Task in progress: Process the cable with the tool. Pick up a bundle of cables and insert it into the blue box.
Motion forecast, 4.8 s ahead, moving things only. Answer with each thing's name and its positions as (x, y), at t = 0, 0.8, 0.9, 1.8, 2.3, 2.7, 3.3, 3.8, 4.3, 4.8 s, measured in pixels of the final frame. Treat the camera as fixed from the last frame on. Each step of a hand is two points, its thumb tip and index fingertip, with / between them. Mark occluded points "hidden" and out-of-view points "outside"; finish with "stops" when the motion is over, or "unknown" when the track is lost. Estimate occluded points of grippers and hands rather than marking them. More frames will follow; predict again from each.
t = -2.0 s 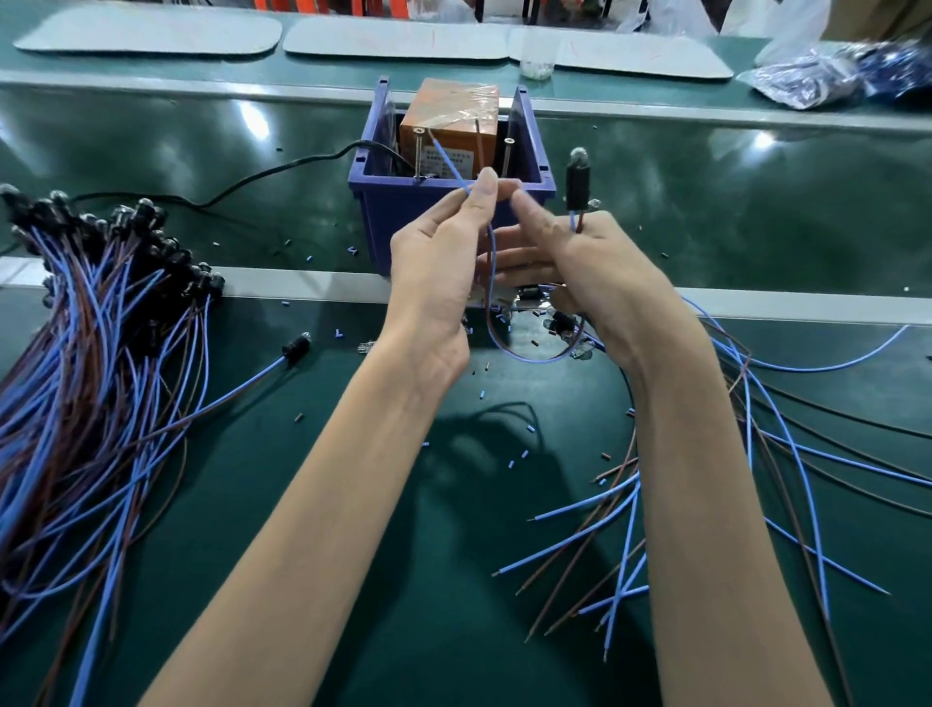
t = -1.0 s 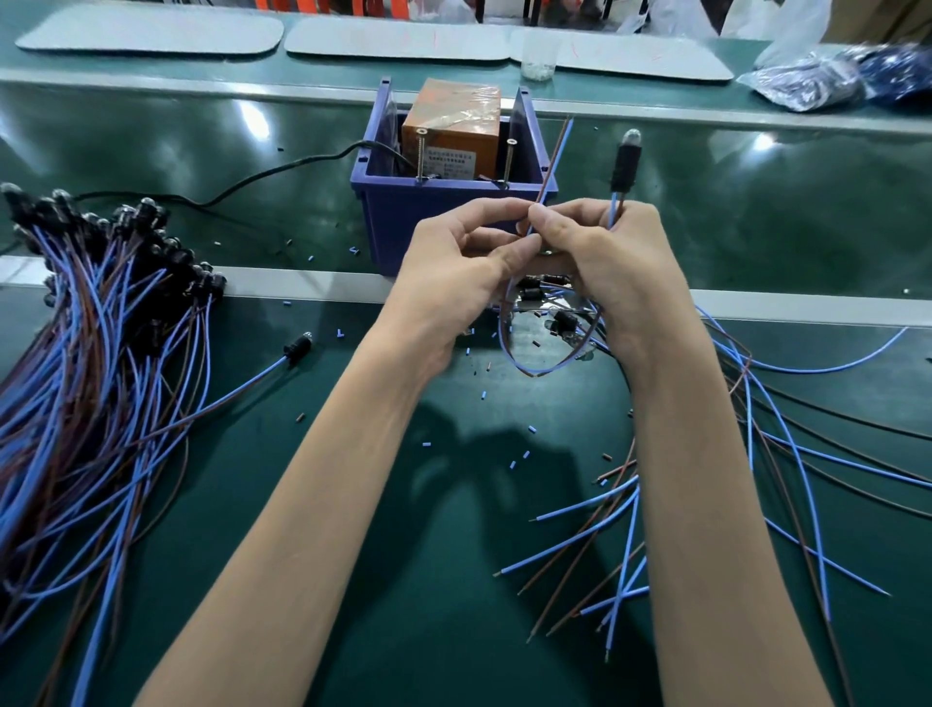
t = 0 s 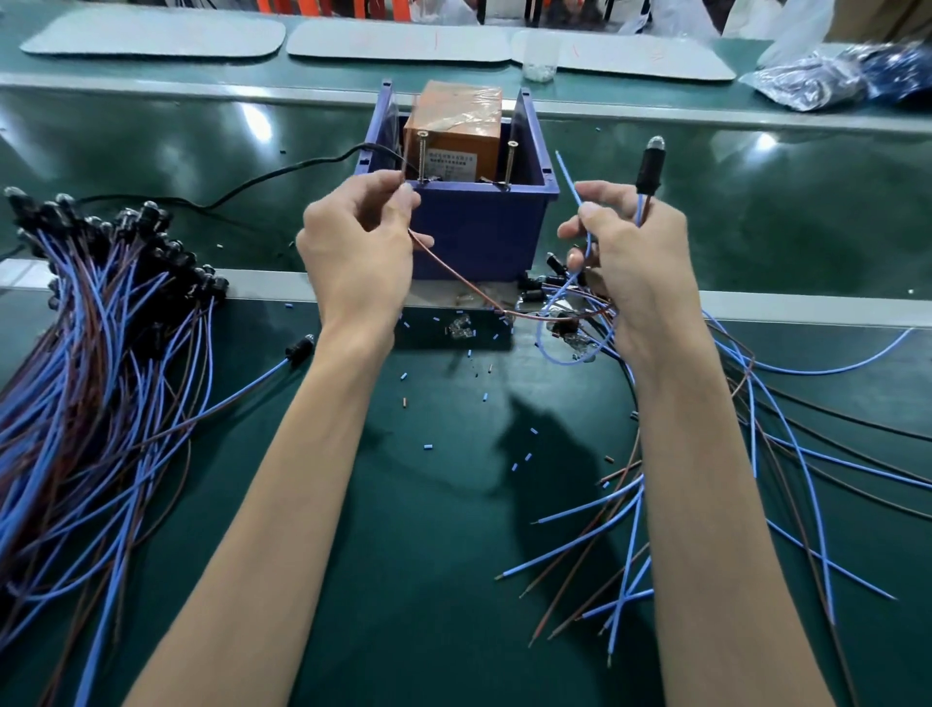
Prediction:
blue and brown cable with bulb socket: (548, 321) (538, 341) (537, 341) (540, 346) (538, 348) (539, 342) (539, 340) (537, 364) (665, 393) (677, 352)
left hand: (402, 188)/(408, 177) (372, 250)/(407, 213) (374, 251)/(410, 214) (381, 247)/(427, 222) (381, 244)/(423, 218) (369, 219)/(391, 195) (370, 206)/(390, 184) (469, 270)/(511, 244) (531, 391)/(527, 402) (605, 435)/(603, 432)
right hand: (587, 210)/(572, 191) (552, 234)/(534, 204) (552, 235)/(534, 205) (559, 243)/(530, 211) (550, 244)/(521, 214) (553, 243)/(525, 213) (551, 249)/(528, 221) (534, 182)/(489, 266) (688, 118)/(633, 218) (698, 141)/(673, 202)

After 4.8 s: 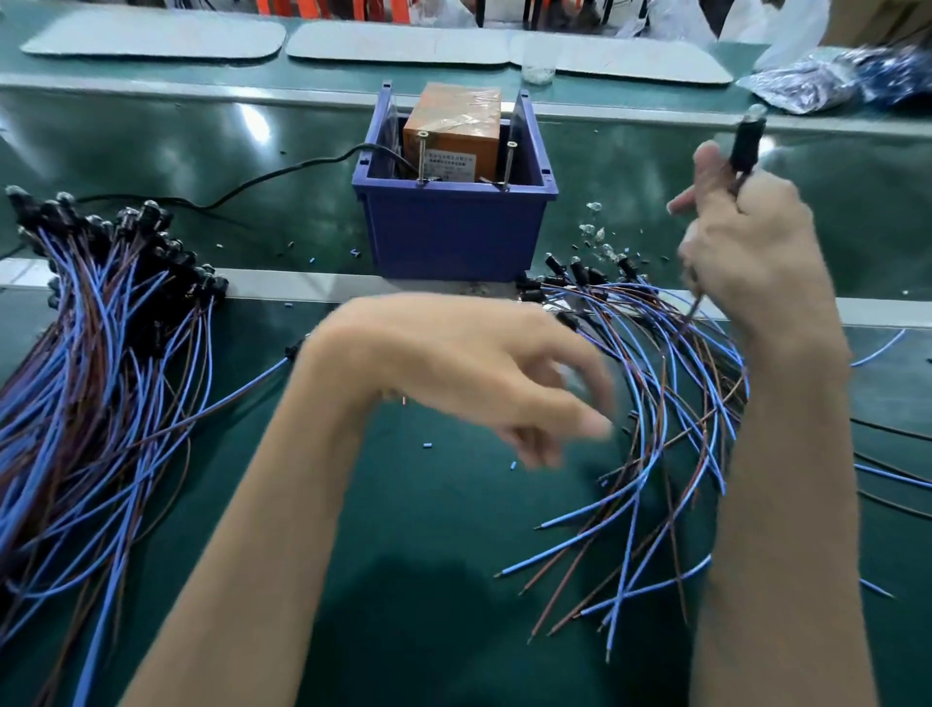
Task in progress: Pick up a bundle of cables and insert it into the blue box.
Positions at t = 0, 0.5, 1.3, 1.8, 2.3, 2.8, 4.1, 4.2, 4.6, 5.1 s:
blue and brown cable with bulb socket: (676, 350) (648, 419) hidden hidden hidden hidden hidden hidden hidden hidden
blue and brown cable with bulb socket: (185, 420) (254, 380) (307, 343) (395, 278) (505, 302) (542, 363) (542, 358) (548, 370) (550, 378) (546, 366)
left hand: (604, 431)/(603, 428) (316, 355)/(312, 321) (521, 195)/(509, 175) (501, 158)/(480, 184) (375, 179)/(333, 182) (508, 215)/(535, 260) (506, 210)/(535, 243) (516, 207)/(556, 241) (504, 214)/(521, 179) (498, 207)/(498, 180)
right hand: (697, 140)/(671, 201) (634, 302)/(610, 268) (473, 248)/(453, 251) (551, 150)/(533, 175) (575, 164)/(554, 198) (558, 176)/(544, 189) (676, 127)/(566, 148) (628, 134)/(542, 168) (519, 204)/(512, 229) (541, 208)/(556, 214)

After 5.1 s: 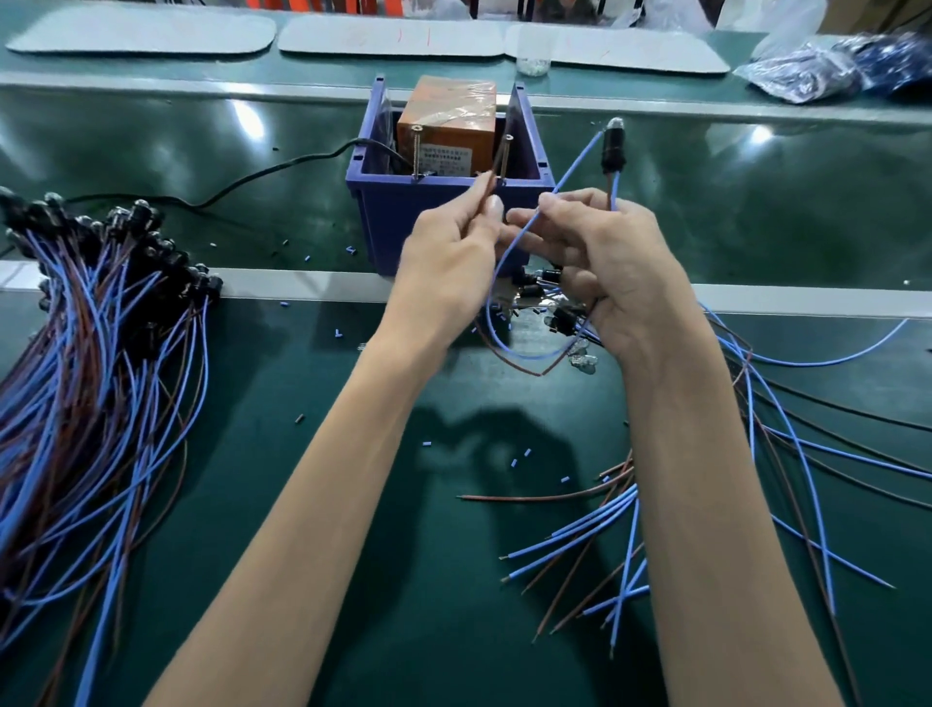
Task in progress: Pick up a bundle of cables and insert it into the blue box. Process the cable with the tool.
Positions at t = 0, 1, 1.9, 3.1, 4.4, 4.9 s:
blue and brown cable with bulb socket: (543, 363) (532, 335) (541, 330) (535, 336) (637, 364) (671, 400)
left hand: (494, 202)/(493, 174) (382, 202)/(392, 172) (366, 216)/(403, 200) (374, 228)/(418, 204) (570, 477)/(571, 475) (533, 358)/(508, 342)
right hand: (537, 202)/(552, 208) (554, 227)/(538, 200) (545, 241)/(526, 207) (529, 244)/(510, 215) (649, 231)/(627, 209) (592, 282)/(595, 260)

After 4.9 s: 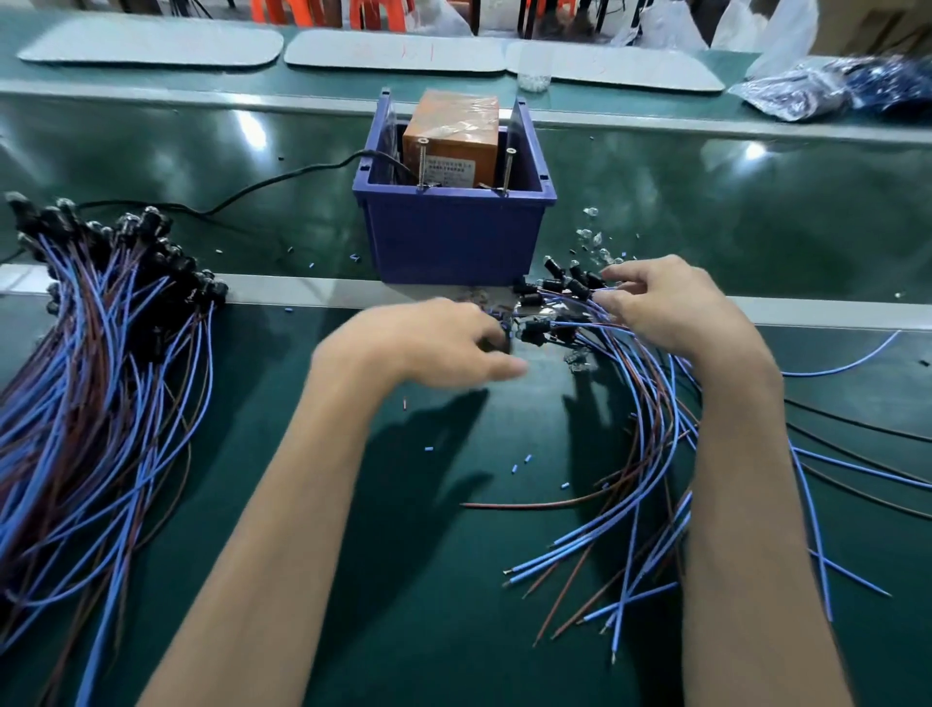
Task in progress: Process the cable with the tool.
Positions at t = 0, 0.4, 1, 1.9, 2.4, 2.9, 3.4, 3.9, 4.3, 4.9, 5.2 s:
blue and brown cable with bulb socket: hidden hidden (260, 362) (551, 388) (537, 399) (513, 340) (567, 297) (582, 227) (571, 283) (570, 332) (556, 347)
blue and brown cable with black socket: hidden hidden hidden (372, 419) (406, 398) (428, 407) (399, 455) stops
left hand: (535, 365)/(509, 349) (311, 305)/(268, 304) (274, 279)/(311, 258) (546, 296)/(588, 210) (513, 312)/(496, 247) (539, 252)/(545, 299) (571, 286)/(613, 260) (531, 173)/(610, 243) (398, 200)/(446, 213) (512, 194)/(515, 252) (513, 207)/(520, 257)
right hand: (592, 291)/(595, 270) (567, 296)/(569, 292) (557, 284)/(553, 288) (532, 271)/(517, 246) (575, 275)/(569, 252) (576, 247)/(574, 223) (584, 209)/(552, 237) (711, 75)/(687, 175) (673, 126)/(675, 169) (635, 150)/(604, 179) (557, 212)/(550, 212)

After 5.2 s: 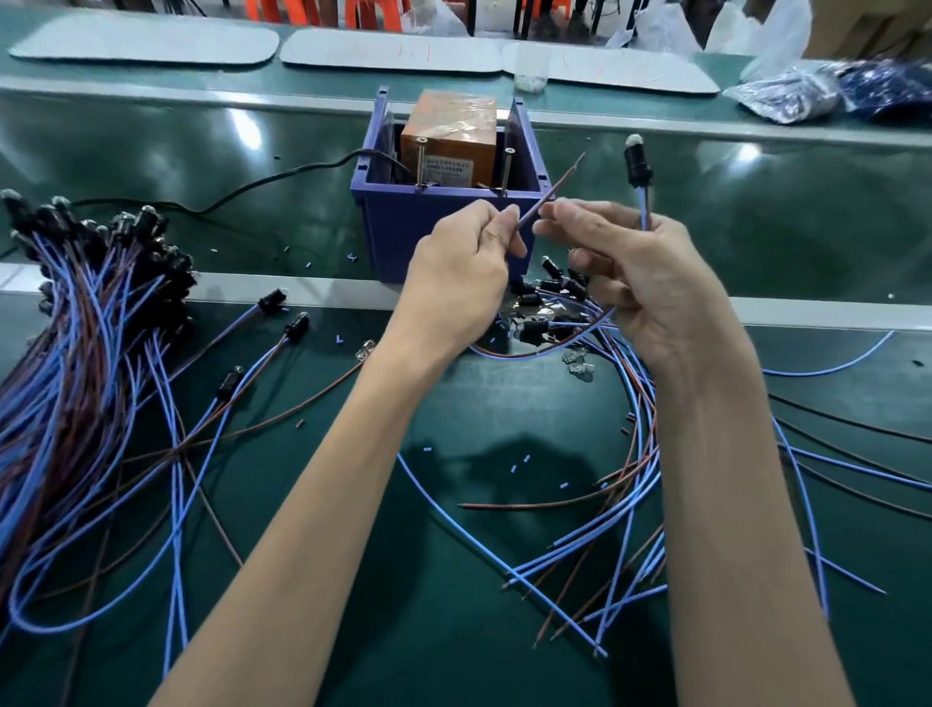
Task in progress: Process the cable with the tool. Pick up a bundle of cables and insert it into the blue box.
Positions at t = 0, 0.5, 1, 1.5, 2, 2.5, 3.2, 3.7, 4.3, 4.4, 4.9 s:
blue and brown cable with bulb socket: (553, 347) (553, 341) (541, 336) (532, 340) (518, 339) (518, 344) (502, 345) (488, 341) (491, 317) (498, 313) (512, 353)
left hand: (511, 207)/(518, 257) (517, 218)/(519, 260) (515, 218)/(516, 263) (511, 209)/(509, 256) (493, 213)/(490, 259) (501, 217)/(495, 267) (492, 213)/(478, 274) (491, 196)/(471, 255) (496, 171)/(463, 246) (490, 155)/(464, 239) (460, 206)/(484, 211)
right hand: (555, 212)/(548, 213) (578, 191)/(579, 204) (582, 201)/(586, 205) (595, 189)/(588, 208) (562, 179)/(558, 219) (559, 204)/(563, 228) (550, 206)/(556, 233) (533, 200)/(540, 228) (560, 210)/(566, 228) (572, 204)/(580, 222) (560, 170)/(517, 217)

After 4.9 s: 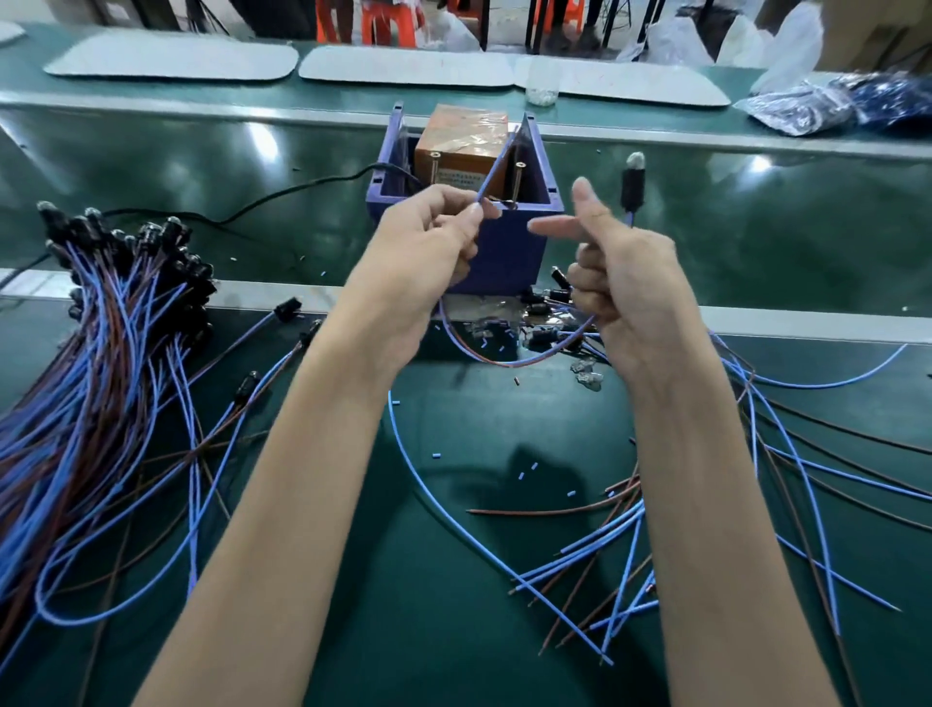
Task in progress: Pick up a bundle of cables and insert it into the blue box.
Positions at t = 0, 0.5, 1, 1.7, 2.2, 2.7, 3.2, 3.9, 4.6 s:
blue and brown cable with bulb socket: (521, 361) (520, 378) (518, 352) (525, 350) (525, 346) (529, 347) (535, 347) (537, 348) (518, 402)
left hand: (472, 218)/(496, 222) (513, 201)/(527, 201) (416, 221)/(433, 185) (397, 215)/(410, 207) (391, 216)/(413, 213) (395, 223)/(422, 218) (397, 223)/(425, 222) (406, 222)/(431, 222) (479, 285)/(516, 275)
right hand: (569, 183)/(527, 229) (492, 253)/(500, 255) (555, 220)/(557, 215) (556, 251)/(544, 222) (547, 250)/(529, 232) (547, 253)/(524, 239) (549, 254)/(524, 243) (548, 254)/(522, 243) (546, 225)/(511, 260)

